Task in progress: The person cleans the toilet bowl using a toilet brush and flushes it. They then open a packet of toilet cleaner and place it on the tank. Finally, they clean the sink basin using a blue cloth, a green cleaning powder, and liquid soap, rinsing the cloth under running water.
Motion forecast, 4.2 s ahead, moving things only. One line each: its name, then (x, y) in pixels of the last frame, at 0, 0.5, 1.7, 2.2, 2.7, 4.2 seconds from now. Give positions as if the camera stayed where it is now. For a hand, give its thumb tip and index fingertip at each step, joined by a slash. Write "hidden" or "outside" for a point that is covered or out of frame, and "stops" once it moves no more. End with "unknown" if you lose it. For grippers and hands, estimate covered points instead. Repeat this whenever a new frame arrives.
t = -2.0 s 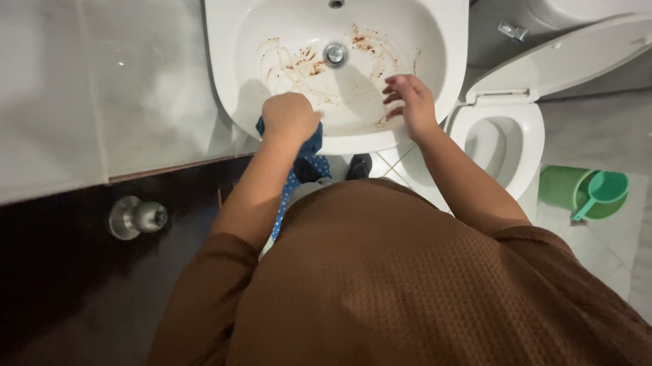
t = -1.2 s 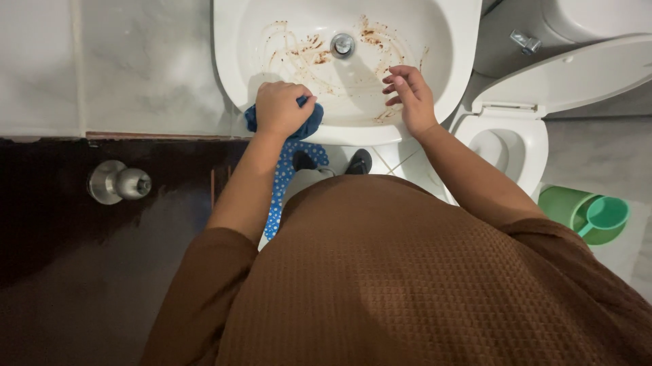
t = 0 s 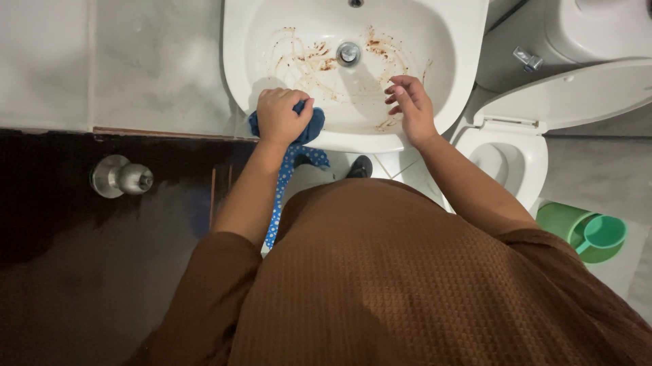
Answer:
blue cloth: (309, 124) (306, 133) (356, 105) (381, 79) stops
left hand: (311, 99)/(306, 102) (317, 87)/(314, 89) (315, 104)/(311, 106) (319, 89)/(316, 93) (396, 8)/(406, 17) (382, 17)/(386, 15)
right hand: (399, 87)/(394, 79) (382, 103)/(388, 93) (366, 111)/(382, 105) unknown

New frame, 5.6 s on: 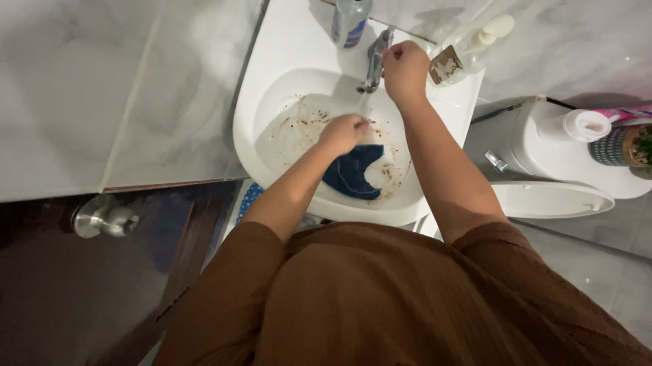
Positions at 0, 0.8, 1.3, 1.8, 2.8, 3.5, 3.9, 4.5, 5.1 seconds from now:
blue cloth: (354, 171) (354, 171) (406, 146) (418, 182) (261, 186) (306, 184) (349, 185) (354, 195) (334, 188)
clear pump soap bottle with purple label: (349, 22) (369, 27) (489, 88) (469, 125) (348, 117) (437, 143) (482, 171) (481, 211) (395, 164)
chrome faucet lever: (386, 43) (399, 45) stops
left hand: (363, 127)/(365, 126) (305, 172)/(315, 157) (397, 164)/(405, 158) (332, 152)/(350, 126) (290, 163)/(291, 148) (297, 162)/(297, 145) (303, 162)/(304, 144) (297, 164)/(300, 148) (295, 164)/(299, 148)
right hand: (392, 51)/(391, 57) (384, 46)/(402, 26) (480, 84)/(579, 73) (451, 113)/(539, 87) (341, 110)/(347, 71) (428, 125)/(452, 103) (463, 148)/(494, 126) (444, 189)/(479, 157) (360, 147)/(367, 106)

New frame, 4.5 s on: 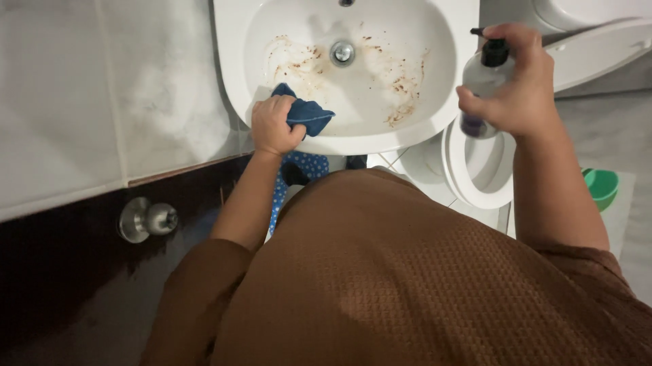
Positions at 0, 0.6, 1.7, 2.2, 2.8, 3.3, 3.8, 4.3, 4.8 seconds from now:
blue cloth: (307, 113) (303, 113) (295, 116) (291, 101) (344, 112) (324, 66) (343, 148) (310, 66) (354, 148)
clear pump soap bottle with purple label: (486, 86) (370, 58) hidden outside stops
left hand: (299, 122)/(295, 104) (296, 122)/(294, 104) (296, 129)/(290, 106) (293, 116)/(279, 88) (299, 119)/(297, 97) (281, 136)/(282, 117) (290, 130)/(286, 113) (291, 135)/(279, 112) (292, 135)/(279, 110)
right hand: (460, 90)/(493, 31) (347, 75)/(334, 20) unknown

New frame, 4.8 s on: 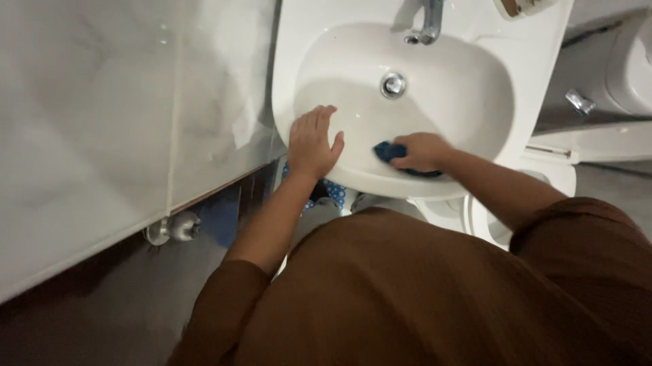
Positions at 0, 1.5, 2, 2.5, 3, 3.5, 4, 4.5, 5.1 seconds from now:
blue cloth: (397, 156) (325, 61) (430, 89) (421, 85) (497, 61) (388, 96) (499, 101) (435, 76) (490, 91)
left hand: (341, 135)/(333, 109) (342, 126)/(328, 97) (356, 107)/(346, 78) (437, 118)/(429, 79) (468, 89)/(502, 84) (400, 126)/(392, 112) (482, 136)/(504, 116) (419, 105)/(434, 94) (460, 123)/(483, 106)
right hand: (391, 166)/(396, 152) (335, 86)/(312, 63) (431, 110)/(428, 87) (495, 97)/(498, 77) (522, 120)/(525, 115) (524, 106)/(530, 101) (524, 121)/(533, 118) (516, 112)/(524, 111) (513, 109)/(521, 109)

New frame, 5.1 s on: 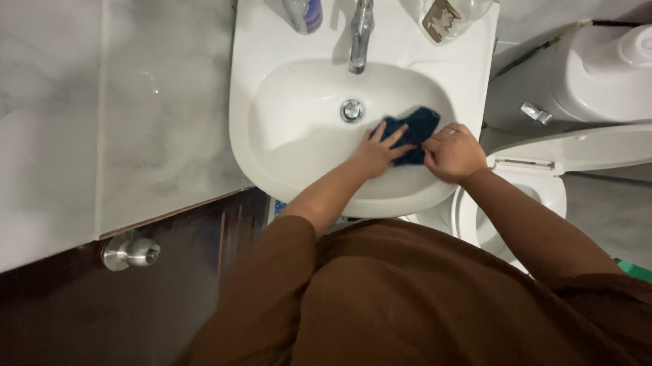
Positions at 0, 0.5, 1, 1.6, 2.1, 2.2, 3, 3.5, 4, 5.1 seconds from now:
blue cloth: (412, 133) (351, 108) (390, 170) (323, 92) (348, 176) (355, 165) (417, 124) (360, 176) (375, 121) (323, 160)
left hand: (388, 162)/(407, 146) (355, 126)/(348, 109) (382, 188)/(392, 176) (322, 102)/(328, 80) (352, 173)/(352, 169) (342, 152)/(347, 148) (433, 150)/(430, 118) (381, 154)/(372, 140) (360, 97)/(348, 108) (312, 165)/(312, 163)
right hand: (425, 151)/(433, 152) (423, 152)/(431, 152) (423, 149)/(431, 149) (436, 154)/(443, 154) (448, 154)/(449, 153) (450, 154)/(450, 154) (451, 173)/(459, 167) (455, 169)/(464, 167) (450, 170)/(459, 170) (407, 171)/(410, 151)

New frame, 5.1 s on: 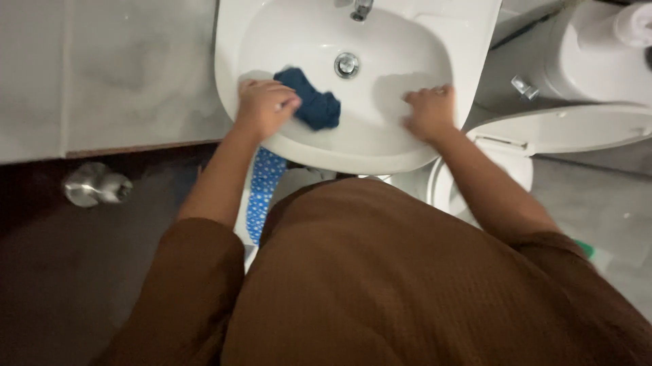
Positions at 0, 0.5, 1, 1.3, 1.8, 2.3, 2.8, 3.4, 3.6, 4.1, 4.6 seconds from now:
blue cloth: (310, 100) (293, 71) (354, 139) (364, 66) (303, 97) (382, 71) (371, 140) (358, 123) (367, 105) (396, 68) (388, 74)
left hand: (298, 104)/(298, 102) (280, 119)/(265, 85) (275, 118)/(265, 82) (275, 117)/(266, 78) (274, 105)/(261, 70) (277, 106)/(265, 71) (282, 104)/(273, 73) (347, 93)/(340, 98) (355, 75)/(363, 95) (388, 96)/(380, 67) (393, 52)/(385, 47)
right hand: (399, 117)/(404, 95) (280, 95)/(289, 56) (349, 156)/(343, 128) (343, 84)/(336, 51) (274, 108)/(274, 101) (359, 106)/(354, 70) (369, 151)/(353, 118) (371, 131)/(359, 101) (382, 83)/(382, 59) outside outside

